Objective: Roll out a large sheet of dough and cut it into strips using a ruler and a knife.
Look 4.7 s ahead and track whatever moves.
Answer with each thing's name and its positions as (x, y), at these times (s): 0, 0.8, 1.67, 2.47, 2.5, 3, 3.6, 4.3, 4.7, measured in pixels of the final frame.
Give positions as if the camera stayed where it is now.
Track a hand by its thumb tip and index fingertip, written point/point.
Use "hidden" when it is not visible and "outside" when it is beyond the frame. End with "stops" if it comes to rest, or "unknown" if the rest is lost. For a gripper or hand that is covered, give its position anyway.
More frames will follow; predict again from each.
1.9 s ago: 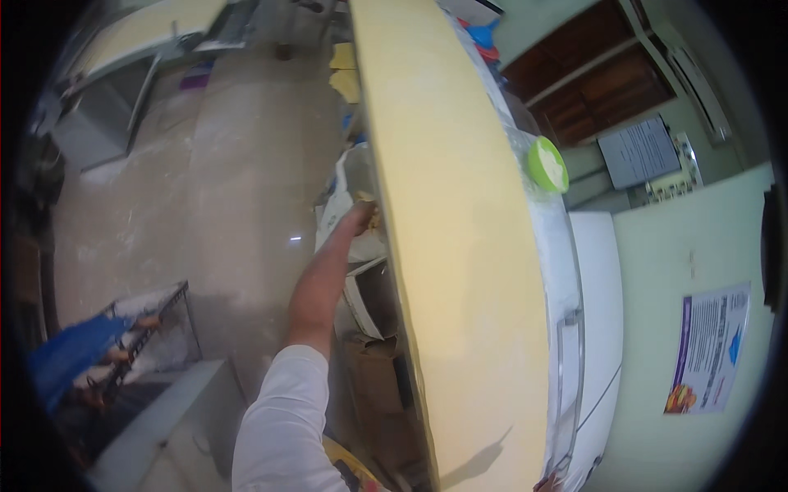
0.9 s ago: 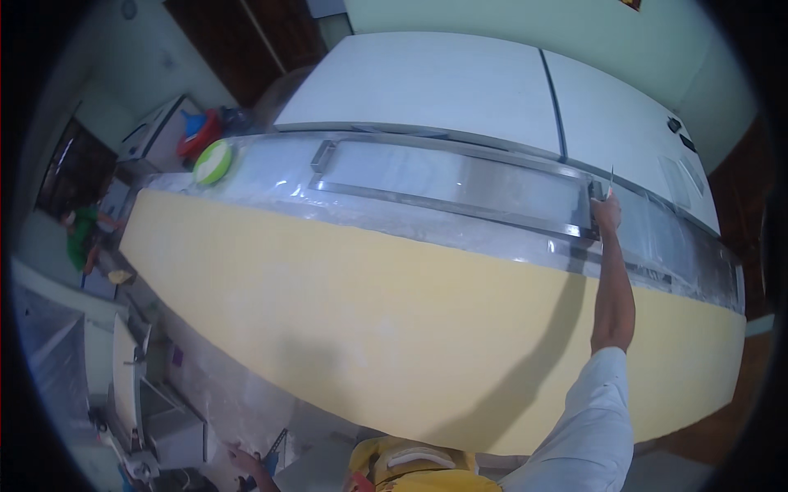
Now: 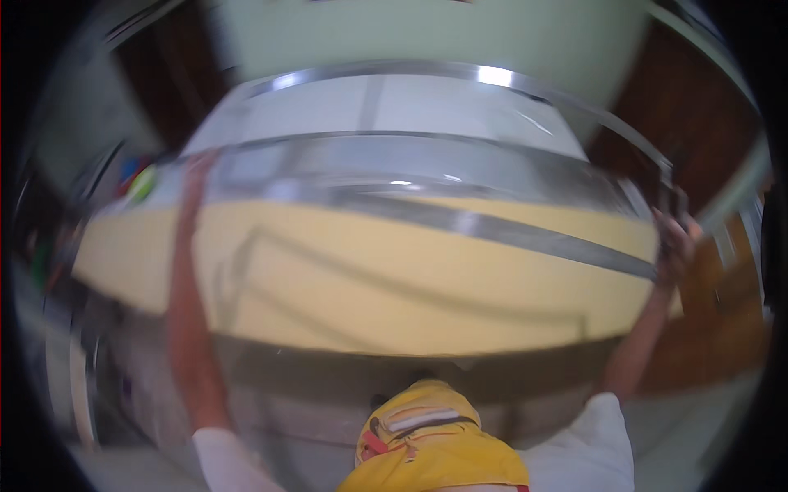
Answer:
rectangular metal ruler frame with handles: (449, 154) (581, 270) (533, 288) (584, 279) (585, 278) (586, 275) (589, 274) (600, 271) (583, 274)
orange-handled knife: hidden (661, 255) (613, 248) stops
left hand: (193, 168)/(200, 155) (493, 273)/(471, 261) (473, 283)/(459, 268) (472, 276)/(458, 261) (472, 276)/(459, 260) (484, 268)/(467, 256) (486, 274)/(472, 257) (476, 277)/(461, 260) (506, 272)/(494, 255)
right hand: (670, 225)/(674, 217) (656, 266)/(662, 258) (630, 249)/(633, 240) (649, 278)/(651, 259) (649, 277)/(652, 258) (648, 274)/(652, 256) (653, 271)/(656, 254) (656, 250)/(658, 240) (610, 249)/(610, 241)

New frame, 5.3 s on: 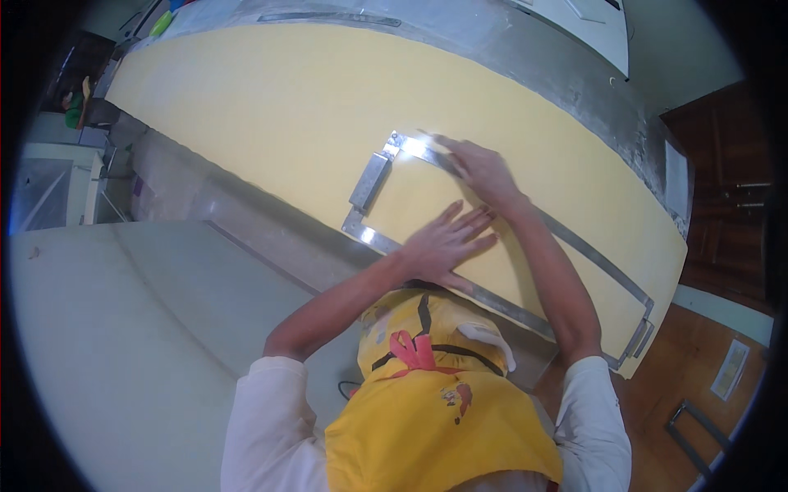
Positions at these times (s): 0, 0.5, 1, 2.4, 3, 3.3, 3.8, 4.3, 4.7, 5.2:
rectangular metal ruler frame with handles: (511, 252) (522, 253) (525, 264) (514, 248) stops
orange-handled knife: (436, 141) (662, 315) (653, 331) (643, 258) (425, 142) (415, 139) (577, 229) (651, 298) (681, 332) (644, 309)
left hand: (472, 277)/(491, 226) (373, 180)/(358, 145) (347, 173)/(346, 150) (386, 177)/(373, 138) (477, 284)/(509, 228) (476, 282)/(514, 228) (464, 276)/(499, 214) (457, 271)/(497, 204) (455, 263)/(498, 201) (444, 250)/(465, 177)
right hand: (453, 159)/(446, 134) (644, 305)/(660, 307) (638, 333)/(647, 336) (624, 272)/(629, 260) (429, 146)/(413, 130) (417, 135)/(407, 128) (580, 233)/(568, 224) (659, 299)/(646, 294) (681, 334)/(675, 329) (635, 307)/(643, 286)

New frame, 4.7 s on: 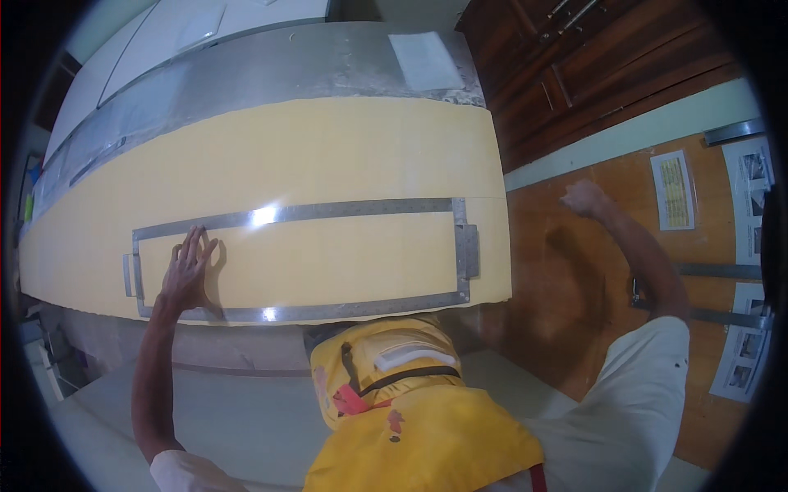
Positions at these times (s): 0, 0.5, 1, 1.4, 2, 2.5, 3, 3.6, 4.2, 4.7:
rectangular metal ruler frame with handles: (295, 262) (295, 262) (295, 262) (295, 262) (295, 262) (295, 262) (295, 262) (288, 279) (282, 173) (278, 178)
orange-handled knife: (565, 199) (348, 241) (136, 255) (145, 245) (146, 286) (170, 329) (221, 388) (511, 253) (506, 136) (500, 137)
left hand: (217, 307)/(213, 237) (186, 307)/(157, 248) (157, 324)/(145, 282) unknown
right hand: (568, 201)/(558, 201) (330, 249)/(343, 214) (134, 251)/(137, 248) (141, 239)/(146, 237) (144, 286)/(149, 286) (171, 336)/(171, 338) (215, 402)/(219, 393) (491, 249)/(506, 254) (492, 143)/(501, 140) (486, 144)/(498, 143)

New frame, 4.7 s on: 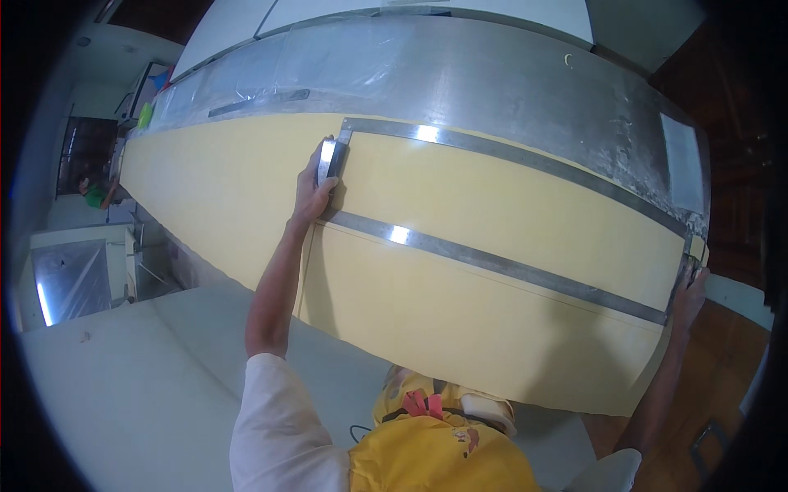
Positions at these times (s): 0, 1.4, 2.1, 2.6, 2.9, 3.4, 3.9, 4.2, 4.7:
rectangular metal ruler frame with handles: (511, 210) (532, 215) (533, 219) (519, 210) (517, 212) (531, 212) stops
orange-handled knife: (702, 264) (699, 265) (694, 266) (701, 263) (697, 262) (702, 298) (361, 140) (355, 133) (354, 136)
left hand: (333, 178)/(328, 135) (329, 171)/(325, 135) (326, 170)/(322, 136) (331, 173)/(328, 139) (335, 172)/(330, 134) (336, 154)/(328, 121) (360, 119)/(366, 106) (363, 125)/(368, 108) (363, 123)/(376, 111)
right hand: (691, 265)/(698, 267) (688, 264)/(698, 267) (686, 266)/(695, 269) (690, 264)/(698, 266) (688, 265)/(695, 268) (691, 295)/(697, 296) (345, 130)/(362, 117) (349, 123)/(360, 122) (351, 125)/(358, 123)

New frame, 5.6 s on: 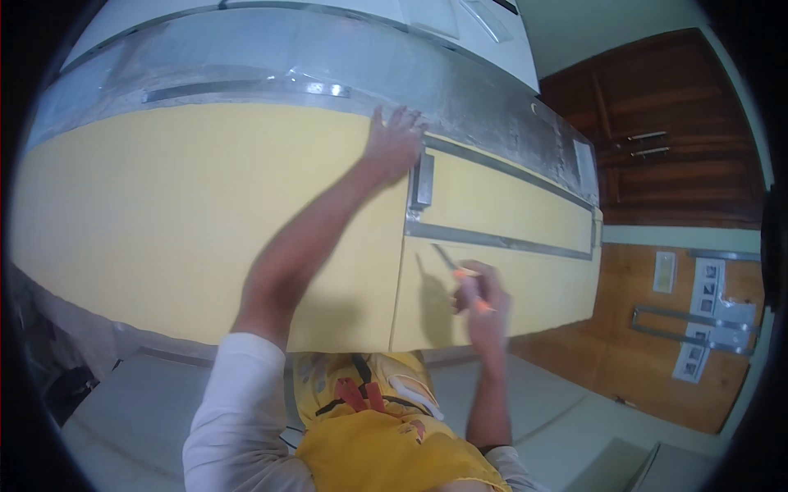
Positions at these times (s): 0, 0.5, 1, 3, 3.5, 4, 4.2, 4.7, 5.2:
orange-handled knife: (461, 274) (481, 142) (436, 143) (579, 200) (582, 204) (593, 207) (596, 208) (604, 212) (603, 213)
left hand: (419, 144)/(427, 123) (487, 243)/(496, 185) (481, 245)/(495, 183) (536, 251)/(548, 208) (584, 252)/(582, 219) (586, 223)/(583, 203) (586, 225)/(584, 204) (594, 227)/(591, 209) (598, 226)/(597, 212)
right hand: (469, 275)/(465, 271) (486, 149)/(479, 129) (441, 141)/(424, 134) (584, 200)/(576, 200) (588, 207)/(583, 206) (598, 210)/(595, 209) (601, 213)/(599, 211) (608, 215)/(605, 215) (607, 217)/(601, 214)

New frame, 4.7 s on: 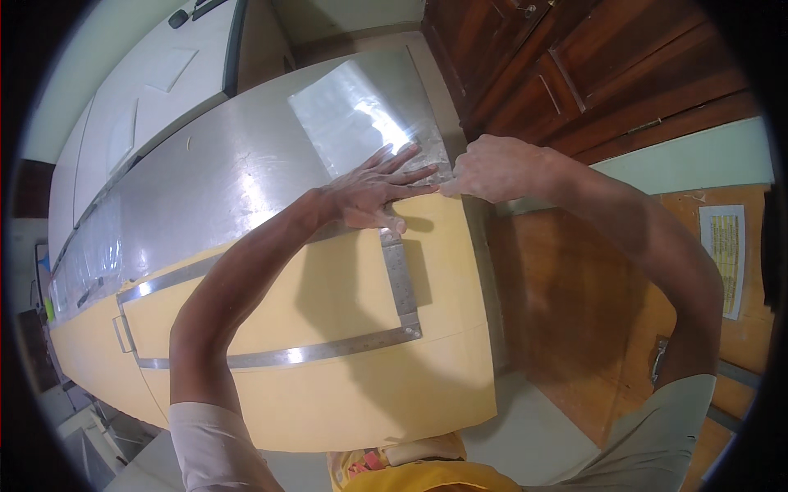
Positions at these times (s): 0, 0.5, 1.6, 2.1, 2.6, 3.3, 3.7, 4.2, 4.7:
orange-handled knife: (443, 186) (458, 182) (483, 166) (301, 180) (250, 235) (243, 218) (242, 204) (241, 141) (180, 177)
thin yellow dough trimmings: hidden hidden (315, 216) (301, 212) (327, 203) (326, 190) (316, 192) (297, 181) (241, 156)
left hand: (403, 245)/(431, 186) (439, 227)/(457, 181) (247, 239)/(250, 228) (240, 240)/(241, 233) (247, 237)/(255, 230) (248, 231)/(246, 220) (245, 225)/(245, 203) (238, 209)/(241, 199) (166, 187)/(183, 190)
right hand: (461, 185)/(459, 186) (479, 182)/(458, 186) (497, 177)/(480, 159) (298, 188)/(291, 172) (248, 238)/(253, 228) (249, 218)/(253, 213) (236, 209)/(245, 198) (236, 147)/(253, 134) (175, 179)/(189, 170)

